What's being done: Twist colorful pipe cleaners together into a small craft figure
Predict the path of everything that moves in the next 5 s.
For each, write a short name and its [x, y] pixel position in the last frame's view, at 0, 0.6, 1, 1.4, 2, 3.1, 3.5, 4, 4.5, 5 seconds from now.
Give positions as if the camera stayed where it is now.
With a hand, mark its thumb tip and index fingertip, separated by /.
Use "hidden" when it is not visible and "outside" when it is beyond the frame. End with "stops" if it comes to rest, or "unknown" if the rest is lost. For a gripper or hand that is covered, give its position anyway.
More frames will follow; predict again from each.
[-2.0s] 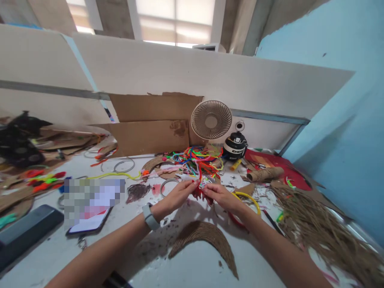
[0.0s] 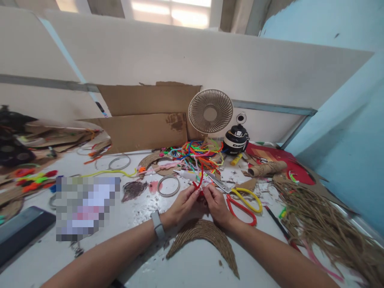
left hand: [200, 191]/[203, 195] [198, 187]/[199, 194] [202, 191]/[206, 195] [202, 191]/[203, 194] [204, 195]/[205, 199] [199, 191]/[198, 199] [198, 191]/[198, 199] [200, 191]/[197, 203] [200, 188]/[198, 197] [198, 183]/[196, 193]
right hand: [204, 188]/[205, 197] [205, 187]/[204, 197] [204, 190]/[204, 199] [204, 189]/[204, 197] [205, 190]/[203, 196] [204, 190]/[203, 196] [204, 189]/[203, 189] [203, 187]/[202, 191] [205, 188]/[206, 197] [205, 186]/[205, 197]

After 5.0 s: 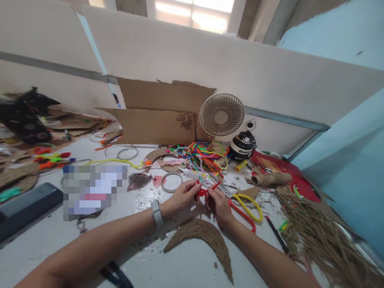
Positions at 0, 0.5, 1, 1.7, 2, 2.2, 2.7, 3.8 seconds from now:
left hand: [202, 184]/[199, 193] [203, 185]/[203, 190] [200, 182]/[201, 186] [202, 183]/[203, 185] [201, 183]/[201, 183] [202, 185]/[203, 185] [202, 189]/[205, 188] [201, 184]/[203, 180]
right hand: [209, 188]/[207, 199] [211, 188]/[207, 198] [210, 189]/[205, 185] [211, 190]/[208, 186] [207, 190]/[206, 197] [208, 189]/[206, 194] [208, 190]/[205, 194] [210, 187]/[209, 192]

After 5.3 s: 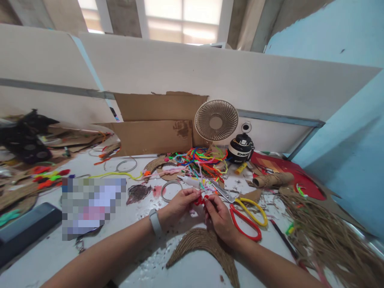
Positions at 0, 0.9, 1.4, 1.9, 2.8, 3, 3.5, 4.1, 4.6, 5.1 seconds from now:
left hand: [201, 192]/[199, 200] [201, 193]/[202, 195] [202, 192]/[202, 194] [202, 194]/[200, 195] [203, 195]/[201, 198] [204, 196]/[201, 199] [203, 199]/[200, 203] [203, 201]/[199, 204] [202, 203]/[199, 206] [201, 204]/[198, 206]
right hand: [206, 201]/[205, 205] [208, 198]/[207, 201] [209, 196]/[208, 198] [206, 199]/[204, 198] [206, 198]/[206, 198] [205, 199]/[206, 199] [204, 201]/[204, 198] [203, 205]/[203, 199] stops

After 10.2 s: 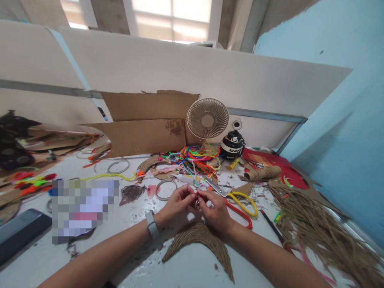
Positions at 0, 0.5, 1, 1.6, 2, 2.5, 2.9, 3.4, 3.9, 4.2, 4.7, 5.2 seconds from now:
left hand: [197, 194]/[194, 197] [197, 195]/[196, 196] [197, 194]/[195, 196] [195, 193]/[195, 190] [195, 193]/[197, 192] [195, 192]/[194, 190] [196, 195]/[195, 189] [195, 195]/[195, 189] [197, 196]/[194, 192] [196, 195]/[193, 188] [196, 196]/[198, 192] [194, 196]/[198, 194]
right hand: [200, 198]/[195, 193] [201, 198]/[196, 192] [200, 199]/[194, 191] [200, 198]/[193, 191] [199, 196]/[193, 189] [199, 195]/[197, 185] [200, 194]/[198, 188] [201, 193]/[199, 188] [201, 195]/[198, 192] [201, 194]/[198, 190] [201, 194]/[197, 186] [199, 195]/[196, 190]

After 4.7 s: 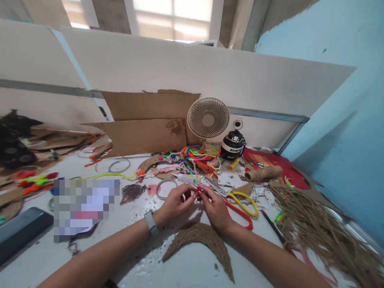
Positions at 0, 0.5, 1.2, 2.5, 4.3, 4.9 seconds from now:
red pipe cleaner figure: [198, 190] [198, 190] [198, 192] [197, 192] [200, 195] [200, 199]
left hand: [197, 196]/[198, 192] [194, 195]/[199, 194] [191, 198]/[196, 197] [195, 193]/[194, 192] [197, 193]/[197, 201] [198, 196]/[196, 199]
right hand: [202, 194]/[198, 185] [199, 194]/[196, 190] [200, 198]/[195, 190] [199, 196]/[194, 187] [202, 197]/[199, 205] [200, 204]/[197, 208]

